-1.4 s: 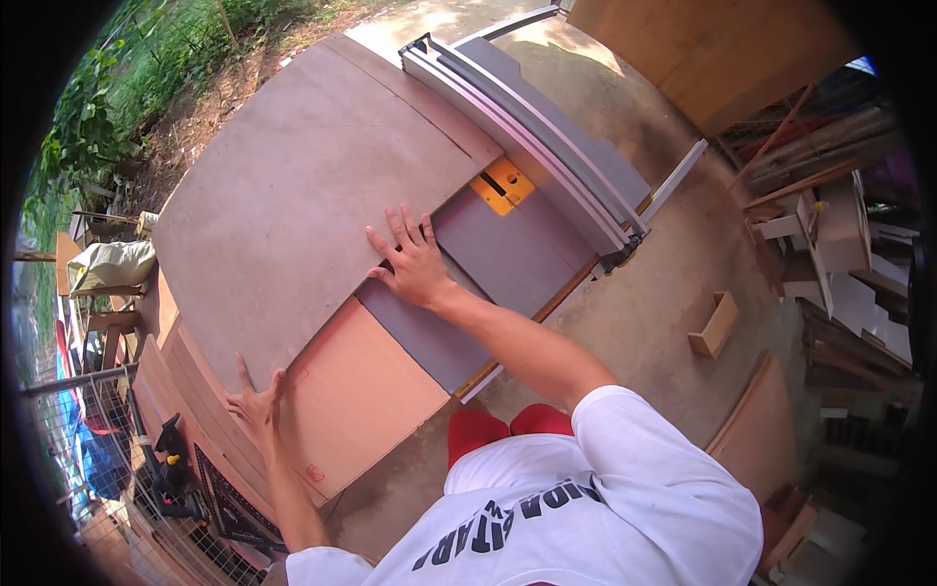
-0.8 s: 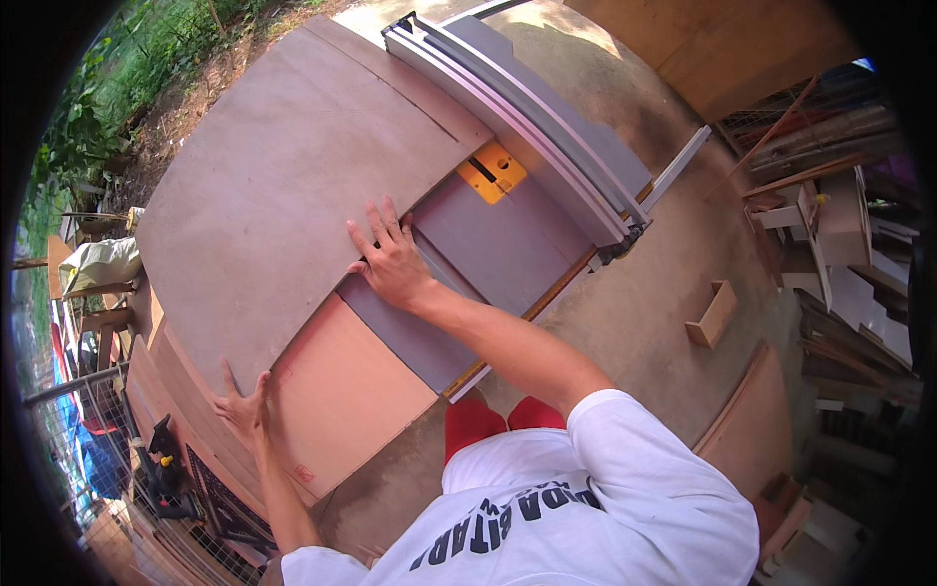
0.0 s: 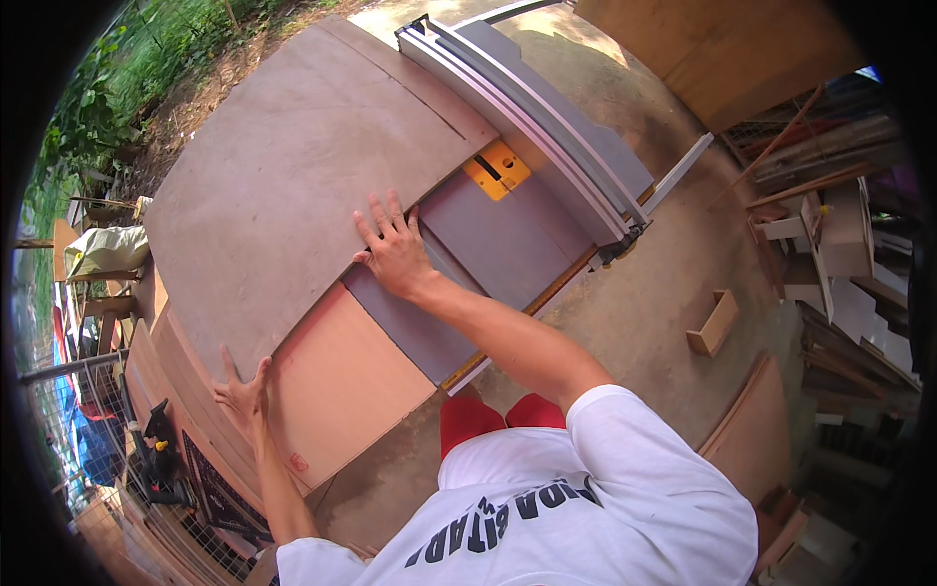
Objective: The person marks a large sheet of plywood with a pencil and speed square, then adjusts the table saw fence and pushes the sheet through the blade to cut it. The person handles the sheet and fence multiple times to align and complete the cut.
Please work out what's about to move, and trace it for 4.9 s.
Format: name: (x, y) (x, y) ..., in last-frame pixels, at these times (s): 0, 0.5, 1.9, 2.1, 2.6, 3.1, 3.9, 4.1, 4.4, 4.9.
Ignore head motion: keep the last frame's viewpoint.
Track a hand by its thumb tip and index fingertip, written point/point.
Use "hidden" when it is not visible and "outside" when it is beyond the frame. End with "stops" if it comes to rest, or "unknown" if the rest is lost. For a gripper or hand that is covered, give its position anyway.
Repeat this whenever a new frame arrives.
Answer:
left hand: (266, 360)/(220, 348) (262, 353)/(216, 342) (269, 356)/(217, 342) (269, 355)/(218, 342) (264, 350)/(216, 337) (264, 349)/(216, 336) (261, 347)/(213, 335) stops
right hand: (352, 257)/(357, 214) (377, 282)/(383, 260) (417, 187)/(404, 212) (417, 184)/(403, 208) (414, 182)/(400, 206) (414, 181)/(398, 204) (408, 177)/(396, 203) (408, 177)/(396, 202) (410, 173)/(395, 201) (406, 169)/(392, 193)

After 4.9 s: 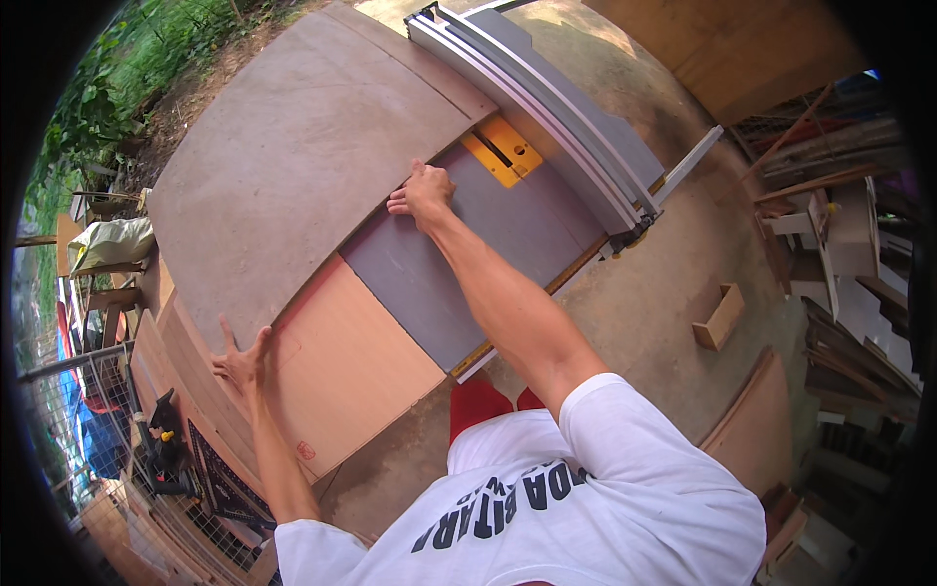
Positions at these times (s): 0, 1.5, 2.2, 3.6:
large grey-brown plywood sheet: (294, 152) (295, 144) (276, 159) (288, 148)
right hand: (416, 154)/(402, 178) (496, 305)/(483, 302) (510, 357)/(511, 358) (359, 163)/(366, 133)

